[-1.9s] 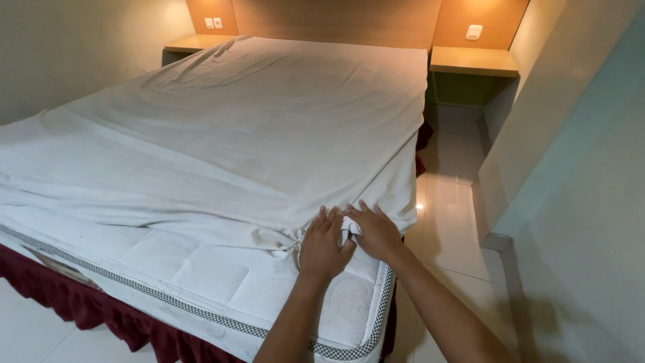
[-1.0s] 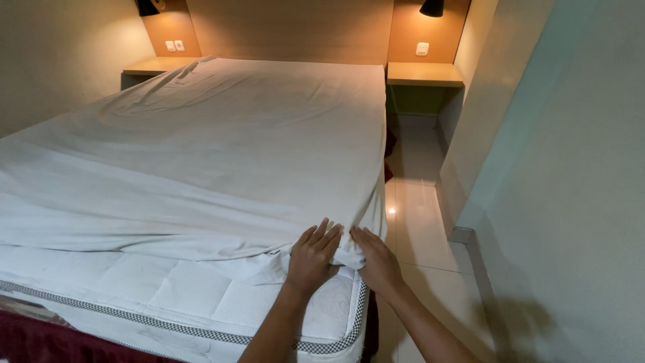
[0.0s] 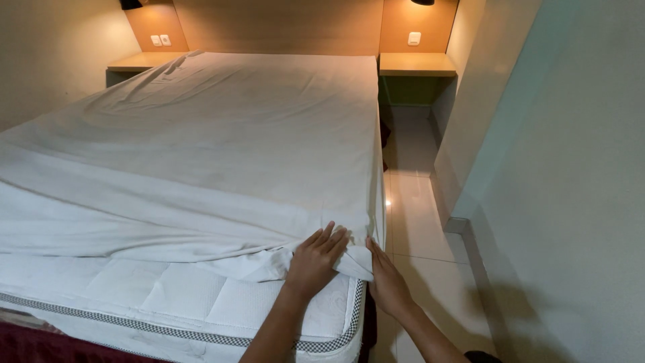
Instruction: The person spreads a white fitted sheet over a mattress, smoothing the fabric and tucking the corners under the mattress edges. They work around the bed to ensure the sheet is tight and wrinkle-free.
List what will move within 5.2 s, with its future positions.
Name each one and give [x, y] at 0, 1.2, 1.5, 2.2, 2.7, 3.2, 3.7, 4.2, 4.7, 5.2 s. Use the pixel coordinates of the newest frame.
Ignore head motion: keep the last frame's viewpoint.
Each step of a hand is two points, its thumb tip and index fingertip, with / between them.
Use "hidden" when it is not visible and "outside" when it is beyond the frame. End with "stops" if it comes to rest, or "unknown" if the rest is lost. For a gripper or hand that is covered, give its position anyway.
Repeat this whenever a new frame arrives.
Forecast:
white fitted sheet: [227, 156] [223, 158] [222, 168] [213, 167] [222, 171] [217, 172] [209, 176] [211, 171] [207, 171] [216, 175]
left hand: [341, 252]/[347, 237] [270, 267]/[273, 251] [264, 294]/[269, 271] [259, 285]/[258, 256] [202, 295]/[211, 277] [215, 325]/[209, 284] [282, 283]/[285, 245] [285, 285]/[280, 261] [287, 292]/[290, 267] [314, 300]/[309, 251]
right hand: [372, 276]/[369, 238] [345, 269]/[326, 235] [346, 270]/[325, 235] [287, 287]/[269, 260] [287, 287]/[271, 260] [294, 288]/[270, 263] [291, 287]/[278, 249] [310, 267]/[294, 229] [355, 253]/[334, 220] [363, 267]/[348, 233]

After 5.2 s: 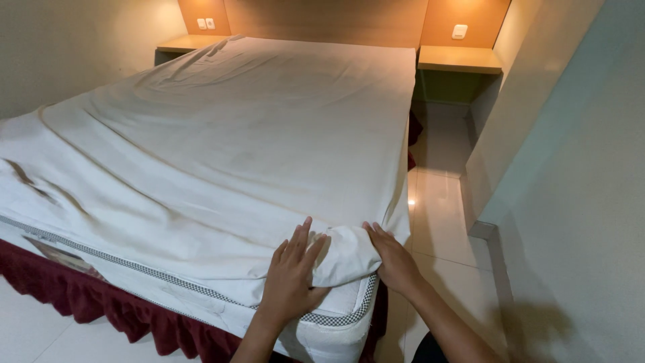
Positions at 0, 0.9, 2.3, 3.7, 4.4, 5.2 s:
white fitted sheet: [242, 151] [251, 143] [255, 148] [272, 220] [279, 240] [285, 239]
left hand: [324, 281]/[324, 234] [365, 249]/[369, 210] [350, 244]/[346, 225] [361, 289]/[358, 277] [377, 346]/[377, 328] [346, 332]/[336, 312]
right hand: [376, 257]/[365, 222] [389, 242]/[396, 208] [362, 240]/[351, 208] [384, 292]/[367, 263] [385, 336]/[371, 295] [363, 324]/[354, 296]

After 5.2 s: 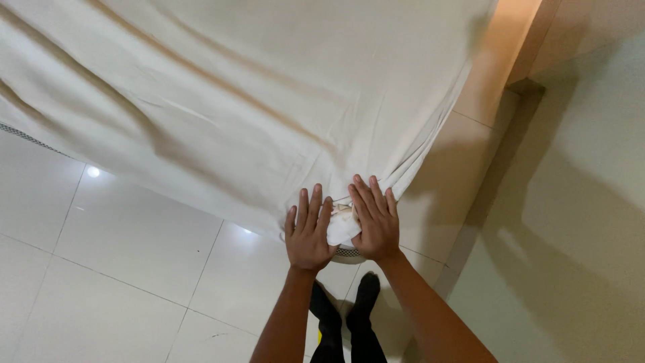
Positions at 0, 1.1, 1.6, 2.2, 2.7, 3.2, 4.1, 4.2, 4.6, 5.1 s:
white fitted sheet: [267, 86] [268, 100] [265, 102] [249, 97] [175, 70] outside outside outside outside outside
left hand: [333, 223]/[327, 198] [334, 218]/[327, 197] [336, 220]/[329, 200] [330, 227]/[325, 202] [299, 280]/[296, 243] [288, 298]/[281, 260] [264, 313]/[274, 313] [267, 310]/[278, 309] [259, 309]/[270, 314] [234, 309]/[252, 309]
right hand: [356, 217]/[353, 186] [350, 213]/[352, 186] [348, 212]/[353, 189] [352, 222]/[353, 194] [329, 267]/[328, 229] [327, 277]/[330, 235] [345, 287]/[348, 254] [352, 289]/[355, 261] [358, 297]/[361, 271] [352, 310]/[361, 284]

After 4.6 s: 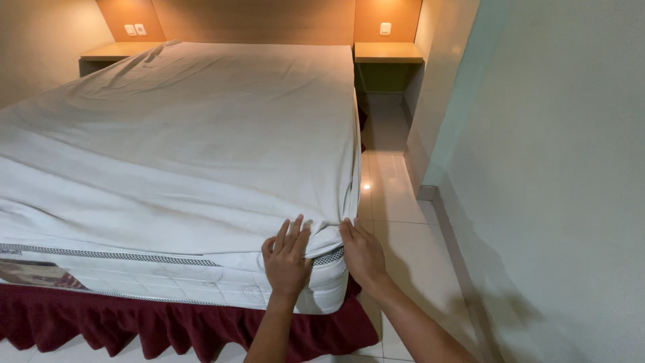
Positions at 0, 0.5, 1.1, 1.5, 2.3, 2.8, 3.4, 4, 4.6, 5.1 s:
white fitted sheet: [214, 146] [205, 146] [198, 150] [195, 147] [199, 149] [196, 150] [202, 151] [216, 154] [226, 163] [225, 160]
left hand: [302, 251]/[308, 227] [289, 252]/[299, 223] [302, 255]/[306, 229] [304, 256]/[307, 242] [303, 257]/[308, 237] [307, 270]/[313, 252] [299, 257]/[302, 247] [313, 273]/[315, 250] [308, 293]/[318, 269] [317, 306]/[321, 273]
right hand: [350, 240]/[344, 223] [351, 249]/[347, 230] [353, 250]/[349, 234] [354, 254]/[347, 232] [314, 272]/[310, 236] [324, 269]/[313, 240] [335, 272]/[319, 245] [344, 271]/[335, 246] [342, 295]/[346, 263] [344, 302]/[343, 269]

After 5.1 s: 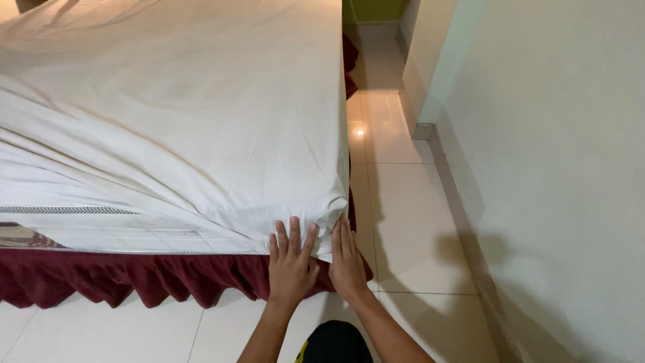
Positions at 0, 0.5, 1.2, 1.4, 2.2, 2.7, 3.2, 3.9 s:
white fitted sheet: [193, 103] [203, 105] [203, 116] [204, 122] [205, 128] [203, 127] [208, 130] [212, 132]
left hand: [311, 258]/[314, 225] [326, 257]/[337, 236] [311, 282]/[320, 265] [310, 284]/[319, 265] [307, 293]/[310, 269] [321, 296]/[323, 268] [324, 298]/[322, 272] [317, 279]/[318, 256]
right hand: [340, 252]/[338, 220] [346, 261]/[337, 230] [333, 272]/[329, 264] [331, 273]/[327, 264] [347, 278]/[353, 249] [344, 283]/[341, 254] [340, 267]/[338, 252] [342, 255]/[345, 252]

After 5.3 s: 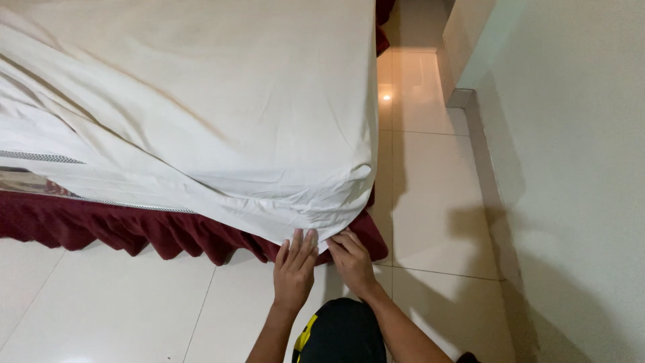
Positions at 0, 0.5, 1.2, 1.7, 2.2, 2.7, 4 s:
white fitted sheet: [214, 86] [206, 88] [197, 76] [189, 62] [177, 45] [194, 40] outside
left hand: [311, 254]/[315, 245] [304, 254]/[305, 229] [305, 212]/[292, 185] [298, 194]/[307, 181] [293, 198]/[293, 185] [317, 147]/[304, 119] [285, 46]/[253, 24]
right hand: [331, 248]/[326, 237] [320, 259]/[322, 228] [342, 205]/[361, 177] [332, 192]/[325, 182] [327, 209]/[318, 196] [336, 159]/[335, 137] [377, 19]/outside

